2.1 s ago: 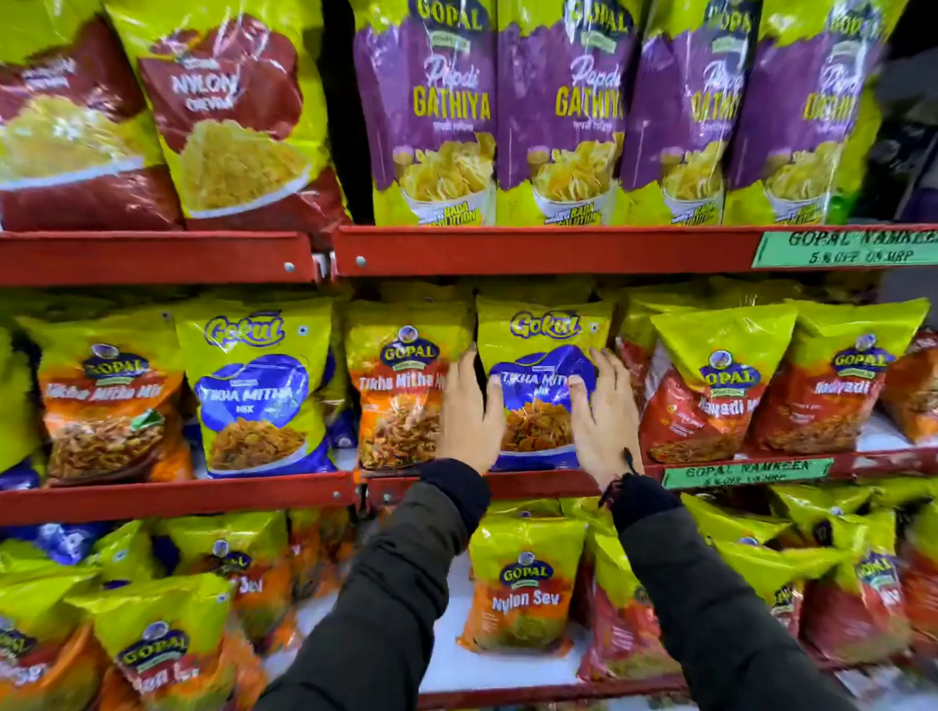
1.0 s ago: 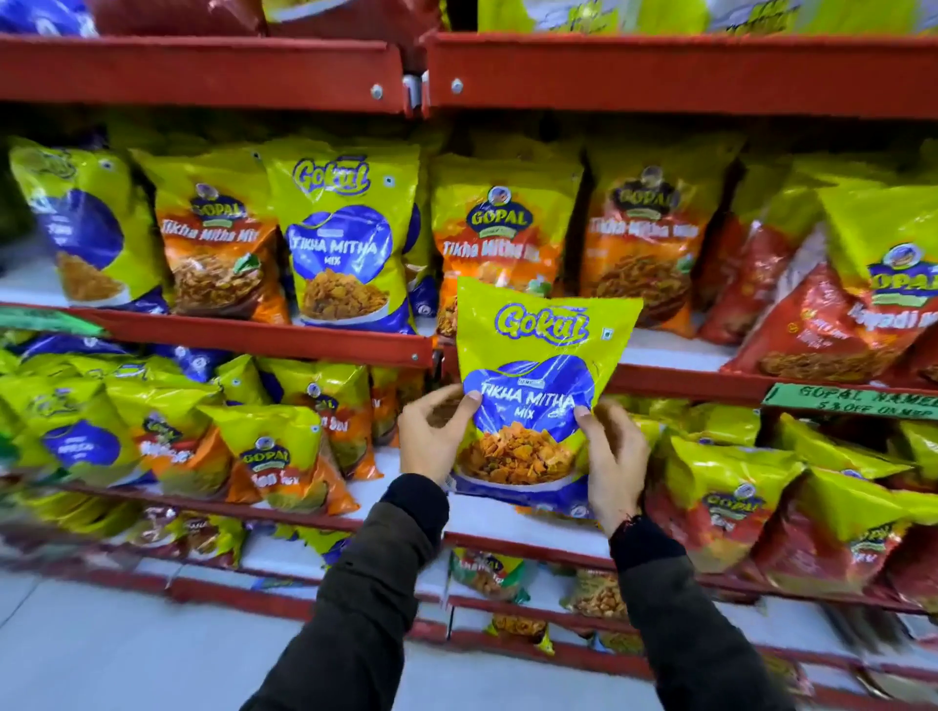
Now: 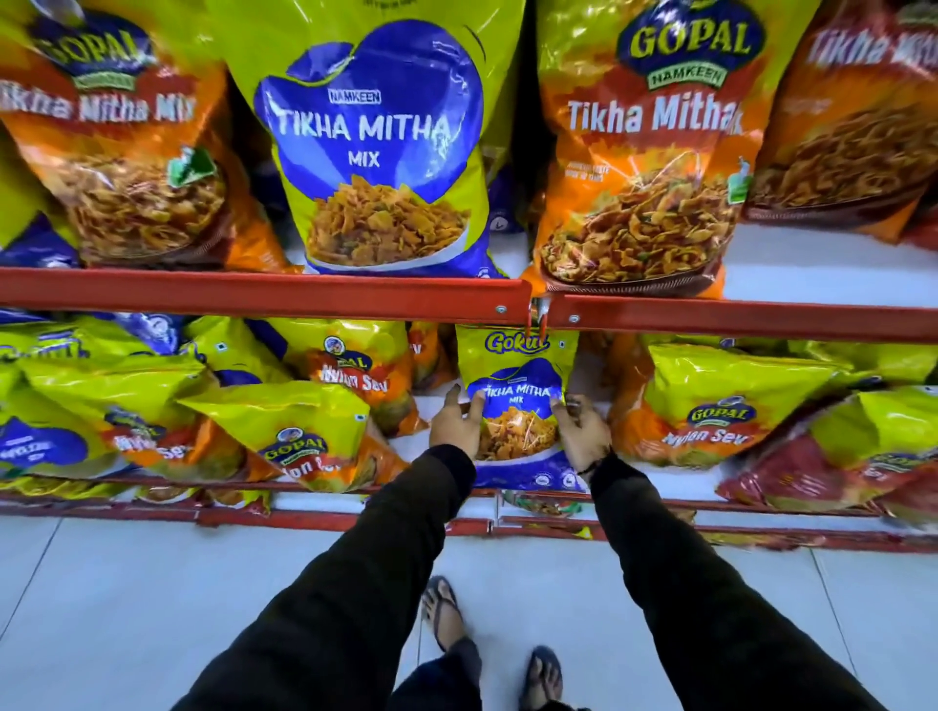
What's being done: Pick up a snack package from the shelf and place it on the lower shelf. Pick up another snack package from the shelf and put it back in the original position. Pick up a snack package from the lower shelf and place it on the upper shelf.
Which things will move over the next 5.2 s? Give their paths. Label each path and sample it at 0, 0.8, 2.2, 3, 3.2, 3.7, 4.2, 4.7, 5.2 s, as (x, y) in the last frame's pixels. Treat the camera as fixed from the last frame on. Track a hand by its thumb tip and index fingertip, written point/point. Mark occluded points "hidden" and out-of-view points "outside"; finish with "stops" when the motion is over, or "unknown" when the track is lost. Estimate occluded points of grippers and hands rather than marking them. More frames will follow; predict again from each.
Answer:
orange and yellow Gopal Tikha Mitha packet: (125, 117) (125, 117) (74, 113) (585, 232) (711, 291) (839, 288) (899, 125) (868, 144) (888, 131)
left hand: (480, 391)/(464, 388) (386, 243)/(331, 146) outside (426, 101)/(444, 174) (629, 199)/(624, 213) (898, 178)/(923, 216) outside outside/(887, 64) (586, 383)/(595, 355)
right hand: (554, 404)/(562, 401) (487, 230)/(514, 119) (112, 42)/(146, 92) (882, 129)/(827, 228) outside outside outside outside (656, 397)/(642, 375)

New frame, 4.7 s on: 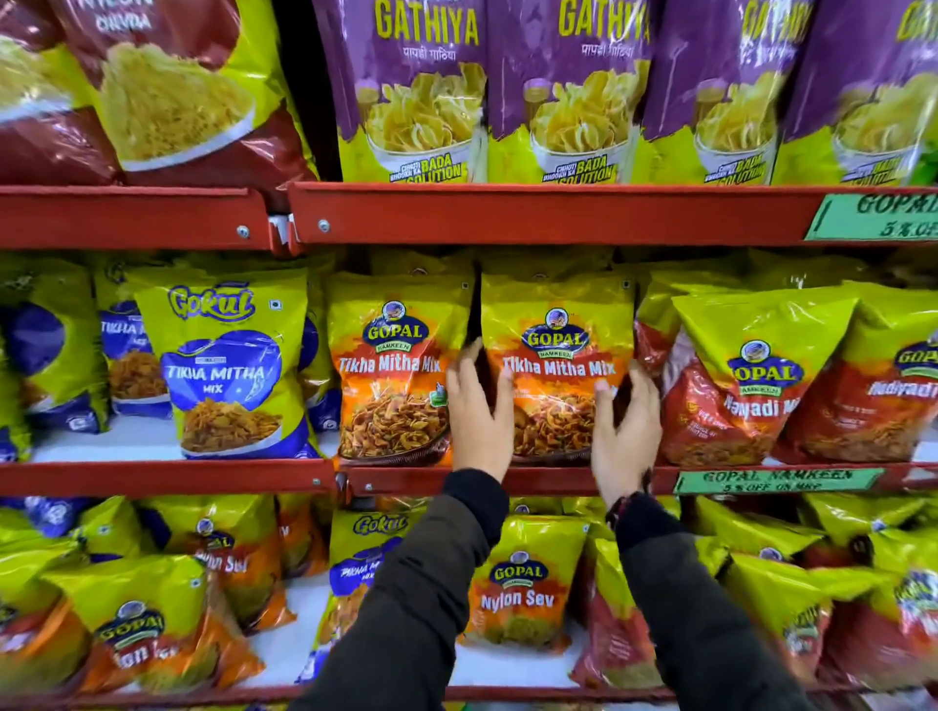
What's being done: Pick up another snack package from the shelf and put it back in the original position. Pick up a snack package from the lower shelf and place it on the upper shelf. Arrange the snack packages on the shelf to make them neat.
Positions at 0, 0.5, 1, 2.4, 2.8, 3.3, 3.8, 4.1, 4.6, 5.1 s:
blue and yellow Gokul Tikha Mitha packet: (361, 579) (361, 579) (358, 570) (145, 653) (128, 544) outside (96, 363) (51, 362) (92, 367) (92, 366)
left hand: (506, 368)/(482, 340) (379, 537)/(390, 515) (330, 563)/(338, 571) (122, 514)/(134, 528) (78, 458)/(62, 489) outside (8, 324)/(41, 329) (23, 361)/(5, 311) (41, 345)/(32, 292) (206, 355)/(209, 307)
right hand: (602, 381)/(626, 363) (430, 545)/(426, 530) (411, 561)/(404, 568) (344, 527)/(318, 545) (282, 455)/(273, 460) (86, 320)/(72, 326) (144, 327)/(167, 329) (49, 351)/(59, 299) (79, 340)/(92, 291) (234, 342)/(249, 292)

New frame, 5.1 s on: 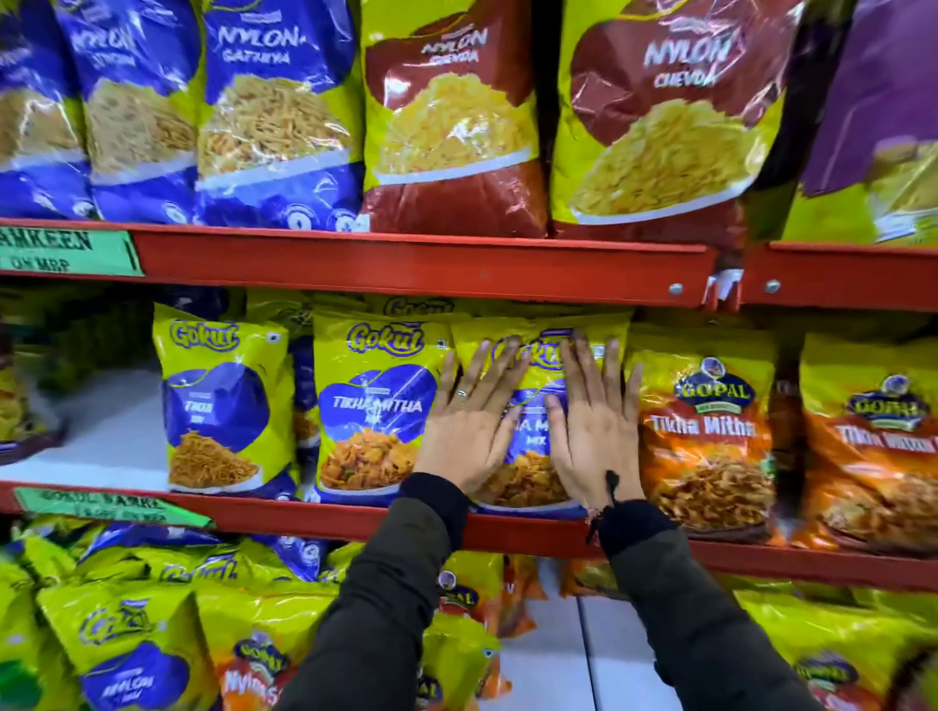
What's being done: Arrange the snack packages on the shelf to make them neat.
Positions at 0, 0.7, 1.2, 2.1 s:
orange and yellow Gopal Tikha Mitha packet: (709, 430) (709, 434) (709, 433) (747, 438)
left hand: (516, 406)/(521, 356) (671, 421)/(665, 364) (641, 413)/(634, 426) (873, 422)/(836, 374)
right hand: (553, 395)/(570, 343) (718, 407)/(738, 358) (775, 411)/(765, 424) outside

